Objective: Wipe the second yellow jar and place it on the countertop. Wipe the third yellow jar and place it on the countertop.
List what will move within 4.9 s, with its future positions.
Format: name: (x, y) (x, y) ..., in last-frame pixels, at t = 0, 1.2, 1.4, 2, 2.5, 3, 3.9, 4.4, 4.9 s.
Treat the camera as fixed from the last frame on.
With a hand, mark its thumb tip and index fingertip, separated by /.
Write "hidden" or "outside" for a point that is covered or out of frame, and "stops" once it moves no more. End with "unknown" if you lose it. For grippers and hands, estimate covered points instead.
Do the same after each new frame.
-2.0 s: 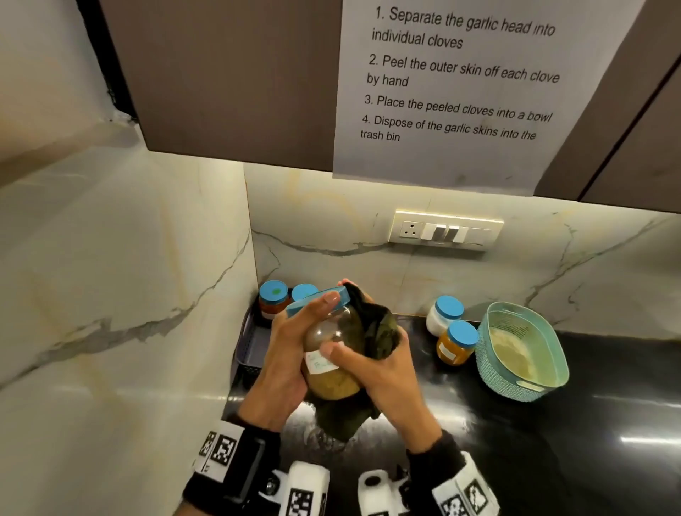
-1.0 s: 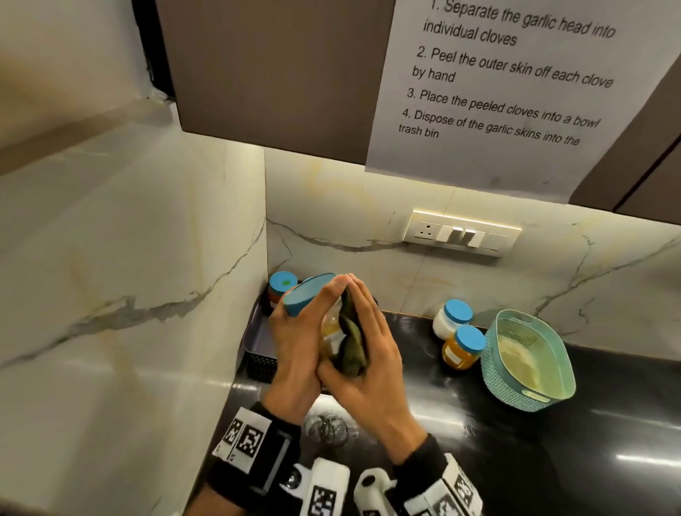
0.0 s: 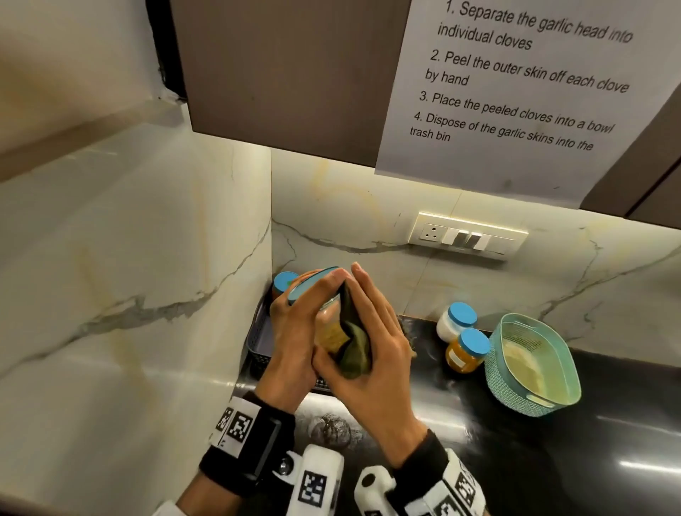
yellow jar with blue lid: (328, 317) (343, 312) (363, 330) (342, 304) (375, 298) (389, 329) (472, 385) (473, 387) (481, 384)
dark green cloth: (354, 340) (373, 326) (382, 394) (374, 374) (376, 371) (419, 367) (530, 445) (529, 431) (465, 398)
left hand: (341, 281)/(337, 284) (362, 283)/(354, 279) (383, 302)/(376, 288) (354, 270)/(345, 281) (411, 284)/(362, 259) (425, 327)/(389, 293) (510, 393)/(481, 366) (512, 395)/(477, 364) (400, 363)/(407, 353)
right hand: (321, 344)/(354, 277) (333, 343)/(371, 277) (376, 340)/(365, 307) (347, 359)/(370, 317) (410, 287)/(369, 281) (449, 312)/(421, 297) (555, 401)/(521, 400) (547, 386)/(519, 387) (475, 363)/(457, 361)

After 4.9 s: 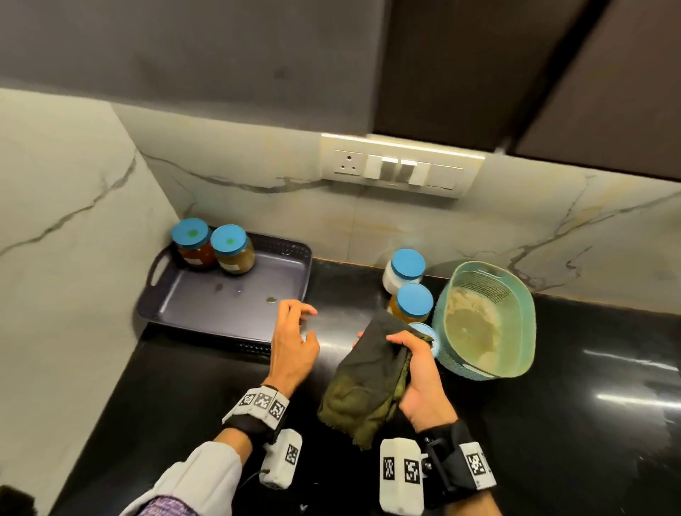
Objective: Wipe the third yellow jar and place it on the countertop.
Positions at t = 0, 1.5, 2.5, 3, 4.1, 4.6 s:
brownish-yellow jar with blue lid: (233, 249) (231, 385) (224, 386) (228, 385) (215, 377) (168, 351)
dark green cloth: (368, 380) (255, 368) (228, 373) (226, 397) (217, 411) (180, 357)
left hand: (309, 331)/(315, 321) (233, 410)/(231, 358) (230, 402)/(226, 364) (233, 401)/(227, 364) (225, 385)/(217, 358) (158, 354)/(174, 308)
right hand: (385, 340)/(372, 331) (253, 376)/(247, 346) (231, 390)/(227, 381) (222, 414)/(219, 402) (219, 360)/(220, 363) (164, 340)/(159, 321)

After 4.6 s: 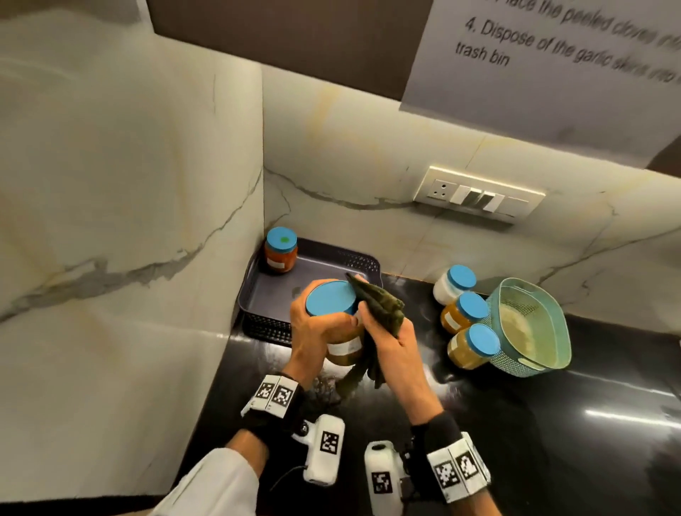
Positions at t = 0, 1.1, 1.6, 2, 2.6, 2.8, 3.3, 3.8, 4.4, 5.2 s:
brownish-yellow jar with blue lid: (337, 322) (355, 275) (350, 279) (363, 284) (341, 274) (343, 275) (340, 279) (360, 285) (350, 283) (338, 283)
dark green cloth: (377, 319) (407, 297) (402, 290) (408, 292) (390, 293) (404, 283) (392, 299) (398, 296) (389, 311) (365, 319)
left hand: (353, 319)/(342, 288) (370, 261)/(359, 235) (368, 257)/(361, 241) (393, 255)/(359, 240) (372, 236)/(359, 233) (369, 230)/(354, 227) (371, 235)/(348, 236) (352, 240)/(341, 241) (372, 239)/(369, 238) (364, 226)/(355, 240)
right hand: (365, 306)/(354, 292) (390, 284)/(382, 257) (389, 278)/(383, 251) (350, 306)/(381, 260) (359, 273)/(373, 236) (377, 270)/(379, 231) (366, 279)/(366, 242) (350, 305)/(386, 244) (343, 307)/(386, 243) (325, 326)/(355, 257)

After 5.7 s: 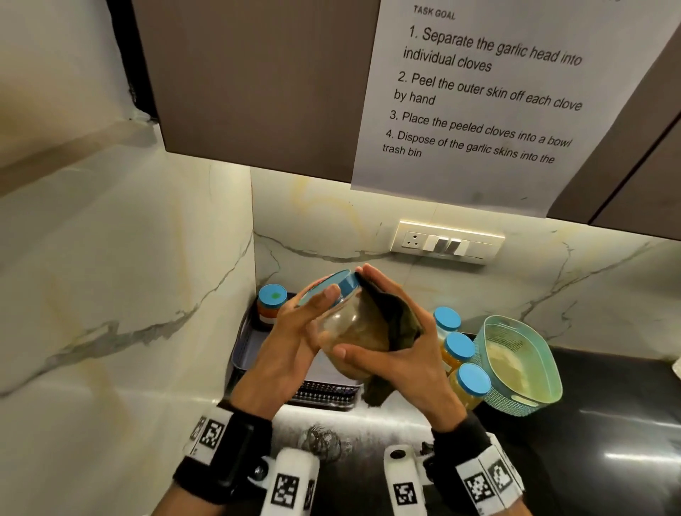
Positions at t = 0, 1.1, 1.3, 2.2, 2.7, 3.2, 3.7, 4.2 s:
brownish-yellow jar with blue lid: (349, 325) (324, 335) (330, 337) (332, 330) (319, 330) (326, 333) (333, 330) (327, 328)
dark green cloth: (396, 325) (352, 355) (368, 332) (368, 328) (342, 351) (356, 348) (364, 341) (351, 355)
left hand: (342, 290)/(348, 284) (337, 301)/(328, 285) (348, 309)/(332, 288) (350, 308)/(341, 288) (340, 304)/(328, 285) (354, 306)/(326, 289) (350, 307)/(344, 289) (346, 308)/(331, 284)
right hand: (345, 346)/(372, 279) (313, 367)/(354, 296) (319, 362)/(344, 289) (321, 357)/(350, 288) (302, 373)/(347, 292) (310, 368)/(351, 293) (315, 361)/(353, 295) (314, 363)/(355, 289)

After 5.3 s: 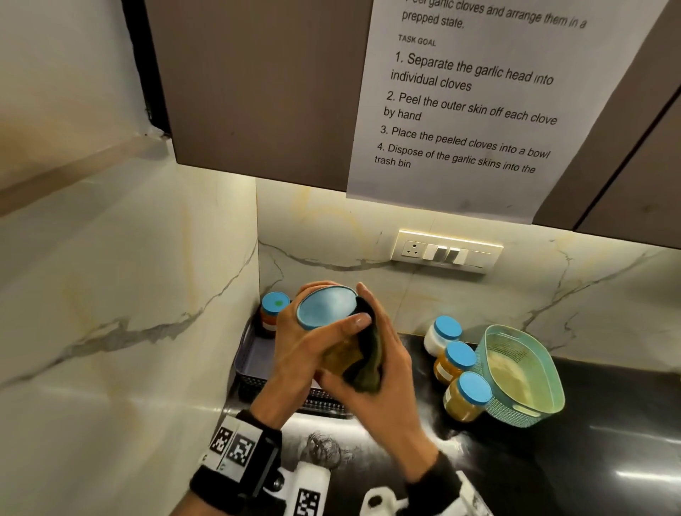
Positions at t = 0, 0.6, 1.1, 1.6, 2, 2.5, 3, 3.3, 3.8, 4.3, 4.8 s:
brownish-yellow jar with blue lid: (336, 335) (331, 340) (342, 347) (337, 340) (334, 338) (335, 337) (334, 341) (338, 354) (327, 351) (329, 358) (315, 330)
dark green cloth: (368, 353) (362, 353) (388, 339) (374, 333) (378, 337) (364, 364) (364, 367) (384, 342) (363, 350) (376, 344) (331, 377)
left hand: (365, 319)/(341, 292) (362, 332)/(336, 299) (368, 328)/(354, 290) (372, 335)/(343, 294) (353, 335)/(336, 294) (368, 330)/(342, 295) (361, 337)/(337, 297) (353, 332)/(350, 299) (368, 338)/(325, 300) (338, 331)/(340, 304) (337, 297)/(323, 295)
right hand: (323, 365)/(364, 291) (315, 370)/(356, 299) (334, 371)/(350, 310) (322, 369)/(353, 298) (325, 367)/(354, 302) (319, 368)/(367, 304) (318, 369)/(366, 303) (334, 380)/(346, 310) (315, 387)/(337, 310) (331, 373)/(338, 306) (297, 379)/(330, 317)

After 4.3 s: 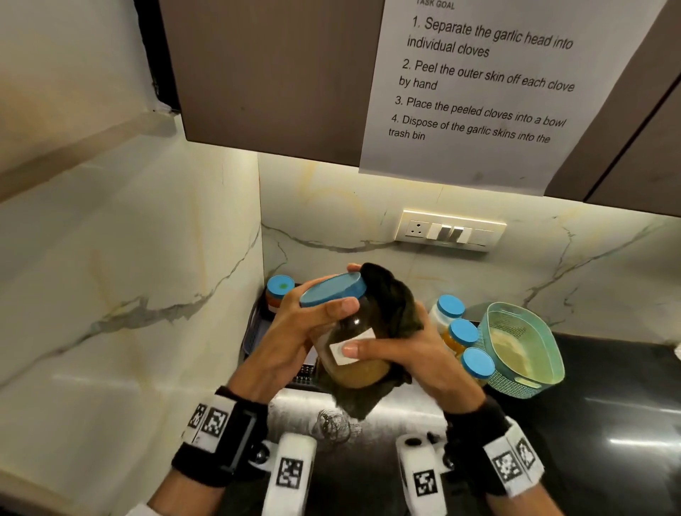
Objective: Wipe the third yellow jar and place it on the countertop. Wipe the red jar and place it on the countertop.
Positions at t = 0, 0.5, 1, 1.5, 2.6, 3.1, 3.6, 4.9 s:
brownish-yellow jar with blue lid: (346, 332) (330, 305) (347, 298) (332, 280) (433, 351) (508, 397) (498, 394) (482, 393)
dark green cloth: (392, 317) (348, 350) (386, 308) (336, 354) (434, 421) (554, 447) (542, 416) (391, 356)
left hand: (356, 304)/(352, 281) (353, 272)/(335, 273) (351, 281)/(342, 261) (355, 278)/(313, 249) (459, 373)/(427, 330) (527, 419)/(498, 379) (508, 409)/(477, 383) (299, 294)/(282, 275)
right hand: (349, 346)/(352, 282) (314, 353)/(345, 292) (393, 250)/(359, 244) (360, 301)/(327, 293) (460, 376)/(434, 372) (568, 406)/(549, 407) (551, 383)/(542, 379) (391, 331)/(393, 323)

